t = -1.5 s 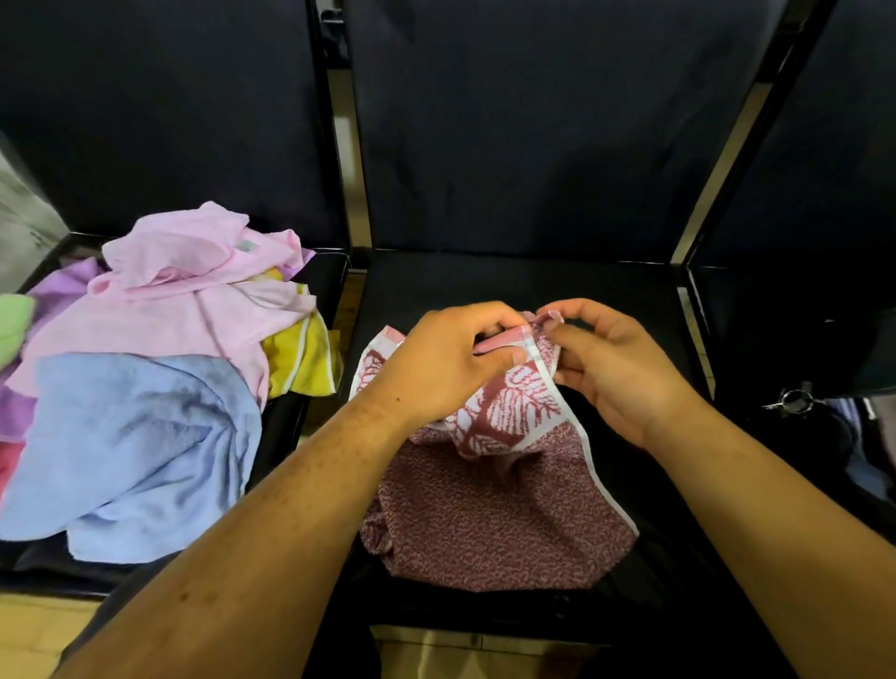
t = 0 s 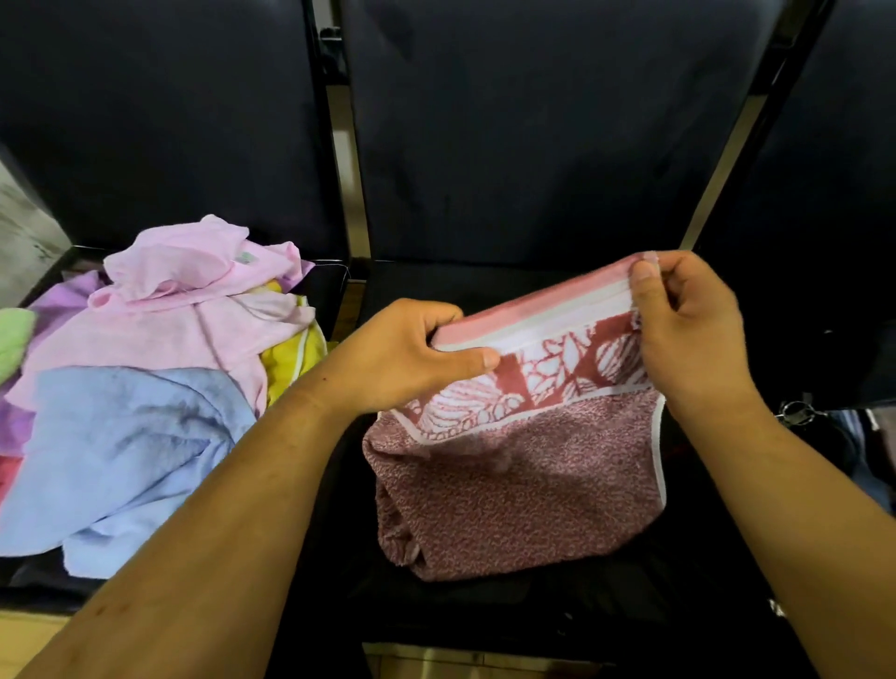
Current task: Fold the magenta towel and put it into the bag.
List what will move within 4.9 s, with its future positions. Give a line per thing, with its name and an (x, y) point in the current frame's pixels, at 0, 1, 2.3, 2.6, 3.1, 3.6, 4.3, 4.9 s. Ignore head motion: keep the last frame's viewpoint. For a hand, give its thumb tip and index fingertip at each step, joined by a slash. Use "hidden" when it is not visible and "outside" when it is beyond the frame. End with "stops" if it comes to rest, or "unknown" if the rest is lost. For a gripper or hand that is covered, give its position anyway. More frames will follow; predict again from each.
magenta leaf-patterned towel: (525, 434) (538, 368) (537, 336) (581, 205) (567, 441) (560, 255) (515, 497) (506, 460)
left hand: (494, 360)/(467, 362) (395, 268)/(388, 233) (348, 181)/(353, 189) (357, 188)/(348, 203) (295, 157)/(291, 168) (257, 295)/(242, 283) (381, 462)/(381, 460) (404, 352)/(432, 345)
right hand: (647, 258)/(632, 272) (744, 238)/(719, 257) (755, 188)/(728, 217) (884, 124)/(829, 179) (882, 134)/(820, 196) (874, 283)/(840, 294) (635, 513)/(644, 455) (569, 391)/(573, 339)

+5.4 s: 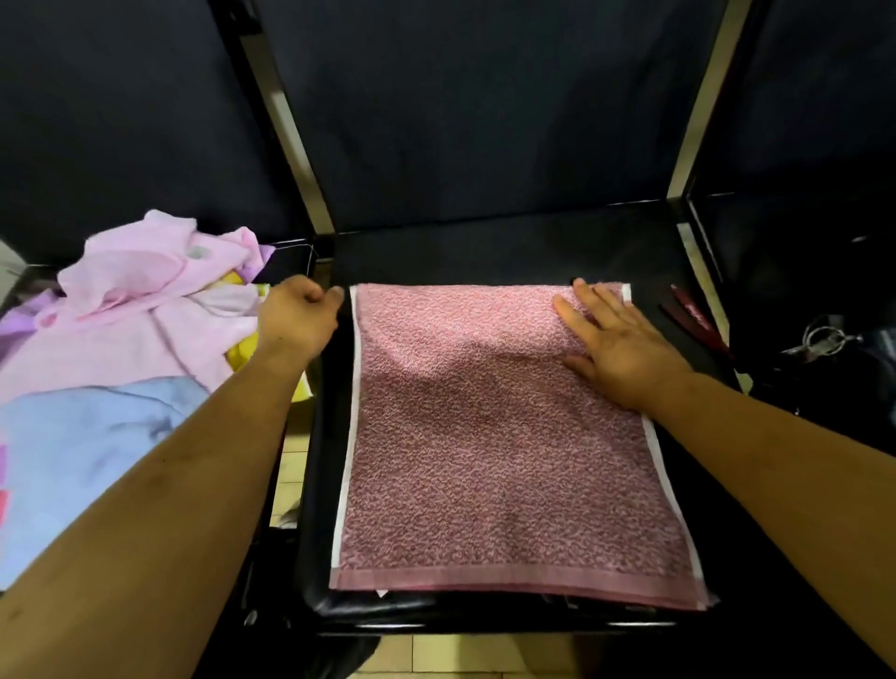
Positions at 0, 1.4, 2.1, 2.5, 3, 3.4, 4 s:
magenta leaf-patterned towel: (507, 437) (510, 560) (507, 440) (510, 430) stops
left hand: (336, 292)/(326, 310) outside (363, 391)/(353, 403) (373, 382)/(357, 356) (436, 443)/(418, 385) (376, 383)/(379, 352) (382, 365)/(381, 365)
right hand: (564, 358)/(560, 292) outside/(704, 676) (630, 372)/(651, 391) (626, 379)/(653, 350) (632, 444)/(661, 418) (626, 363)/(632, 350) (619, 354)/(634, 362)

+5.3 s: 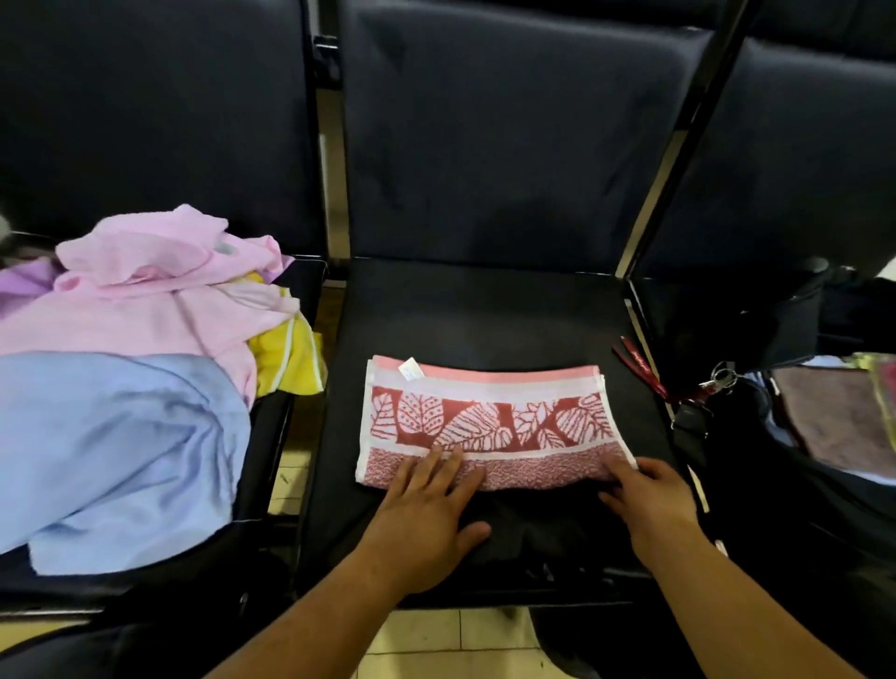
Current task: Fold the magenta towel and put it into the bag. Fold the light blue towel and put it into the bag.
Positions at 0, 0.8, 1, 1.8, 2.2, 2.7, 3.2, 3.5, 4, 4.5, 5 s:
magenta leaf-patterned towel: (490, 426) (447, 413) (447, 417) (477, 433) (632, 441) (816, 408) (789, 407) (773, 407) (763, 406) (807, 398) (807, 398)
left hand: (487, 520)/(481, 460) (384, 387)/(396, 411) (384, 413)/(373, 399) (412, 391)/(390, 386) (617, 412)/(578, 358) (861, 396)/(893, 335) (809, 403)/(818, 339) (828, 413)/(829, 339) (835, 457)/(807, 368) (730, 403)/(727, 363) (255, 497)/(242, 472)
right hand: (605, 461)/(616, 470) (387, 468)/(381, 414) (375, 486)/(377, 416) (481, 405)/(473, 402) (757, 430)/(725, 416) outside (840, 412)/(838, 373) (830, 410)/(835, 360) (812, 411)/(819, 371) (785, 365)/(782, 371) (344, 470)/(335, 468)

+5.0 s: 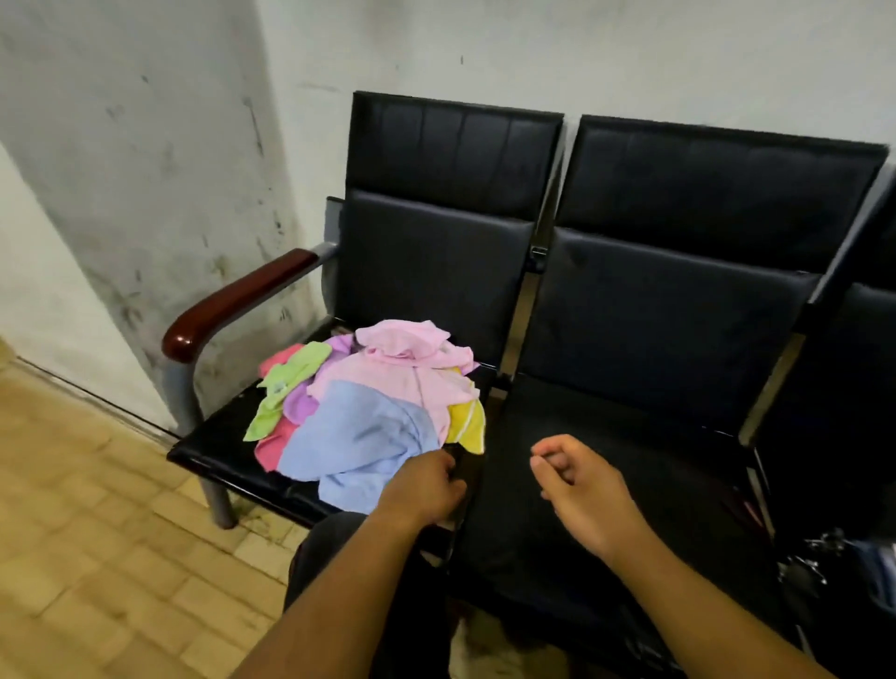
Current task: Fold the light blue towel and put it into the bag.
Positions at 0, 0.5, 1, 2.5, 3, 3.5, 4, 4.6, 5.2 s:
light blue towel: (357, 441) (362, 452) (441, 424) (612, 490) (647, 478) (621, 503) (713, 253) (598, 536) (579, 522)
left hand: (459, 483)/(450, 471) (407, 507)/(396, 493) (471, 342)/(474, 347) (655, 417)/(643, 408) (630, 444)/(609, 462) (585, 384)/(576, 393) (646, 156)/(673, 142) (531, 509)/(527, 517) (510, 413)/(512, 413)
right hand: (534, 460)/(530, 457) (486, 474)/(478, 470) (482, 389)/(488, 345) (702, 417)/(696, 384) (780, 378)/(759, 394) (768, 421)/(755, 433) outside (736, 568)/(739, 584) (697, 453)/(696, 463)

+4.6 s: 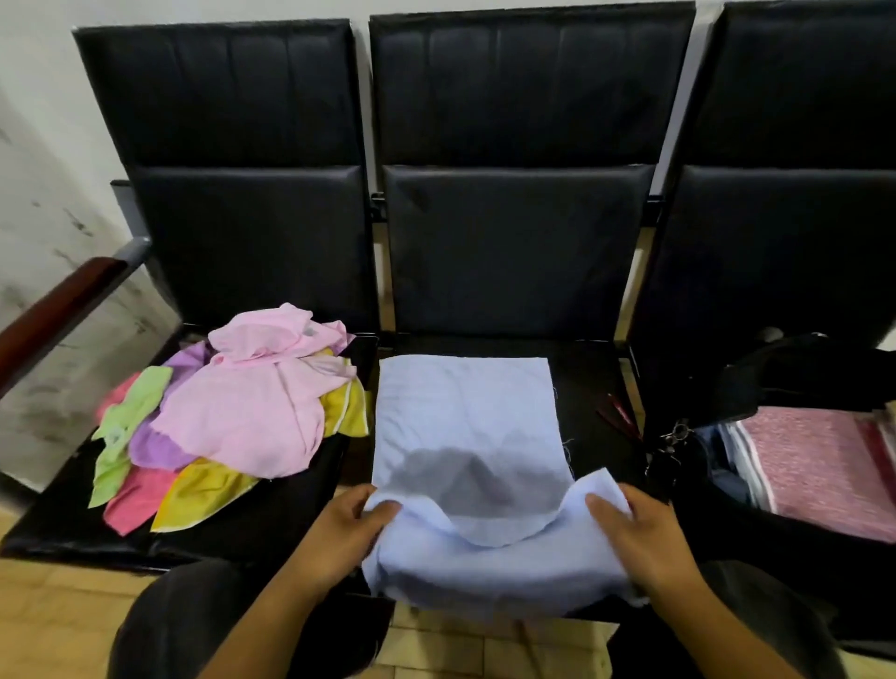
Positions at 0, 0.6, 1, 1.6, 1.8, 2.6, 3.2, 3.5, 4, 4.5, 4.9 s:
light blue towel: (483, 490) (468, 450) (468, 442) (471, 447) (473, 450) (473, 417) (505, 335) (485, 483) (490, 470) (489, 459) (484, 454)
left hand: (392, 504)/(390, 513) (376, 394)/(379, 393) (379, 368)/(378, 374) (377, 370)/(377, 369) (398, 369)/(382, 368) (378, 336)/(386, 337) (368, 330)/(372, 321) (374, 522)/(378, 516) (390, 438)/(392, 433) (402, 411)/(396, 407) (506, 508)/(501, 475)
right hand: (590, 498)/(594, 513) (562, 383)/(562, 393) (546, 357)/(544, 363) (547, 357)/(546, 361) (545, 366)/(553, 359) (573, 352)/(571, 354) (641, 350)/(629, 346) (604, 526)/(602, 534) (594, 450)/(592, 453) (577, 425)/(581, 423) (572, 493)/(612, 491)

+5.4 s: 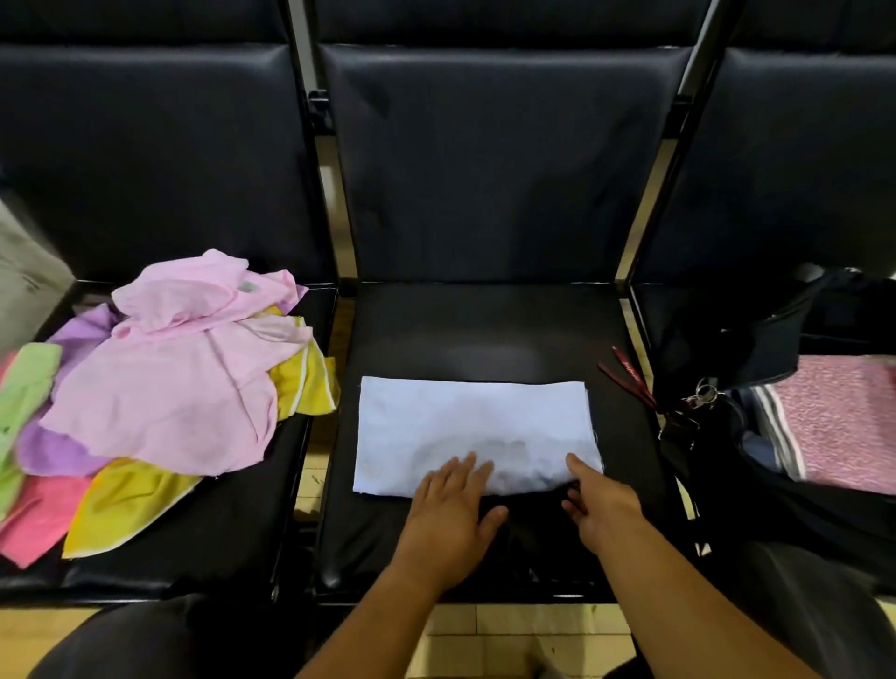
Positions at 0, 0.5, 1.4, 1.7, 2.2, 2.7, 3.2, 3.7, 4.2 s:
light blue towel: (476, 435) (417, 431) (405, 436) (442, 446) (739, 448) outside (869, 408) (857, 398) (894, 409)
left hand: (501, 503)/(489, 455) (367, 435)/(374, 429) (361, 450)/(350, 415) (402, 437)/(388, 431) (661, 421)/(686, 430) (855, 405)/(844, 354) (798, 418)/(812, 370) (826, 452)/(819, 377) (855, 407)/(830, 363)
right hand: (564, 457)/(568, 476) (419, 440)/(430, 406) (427, 431)/(436, 434) (451, 433)/(446, 427) (794, 441)/(747, 414) outside (852, 429)/(865, 384) (836, 438)/(853, 380) (854, 383)/(851, 372)

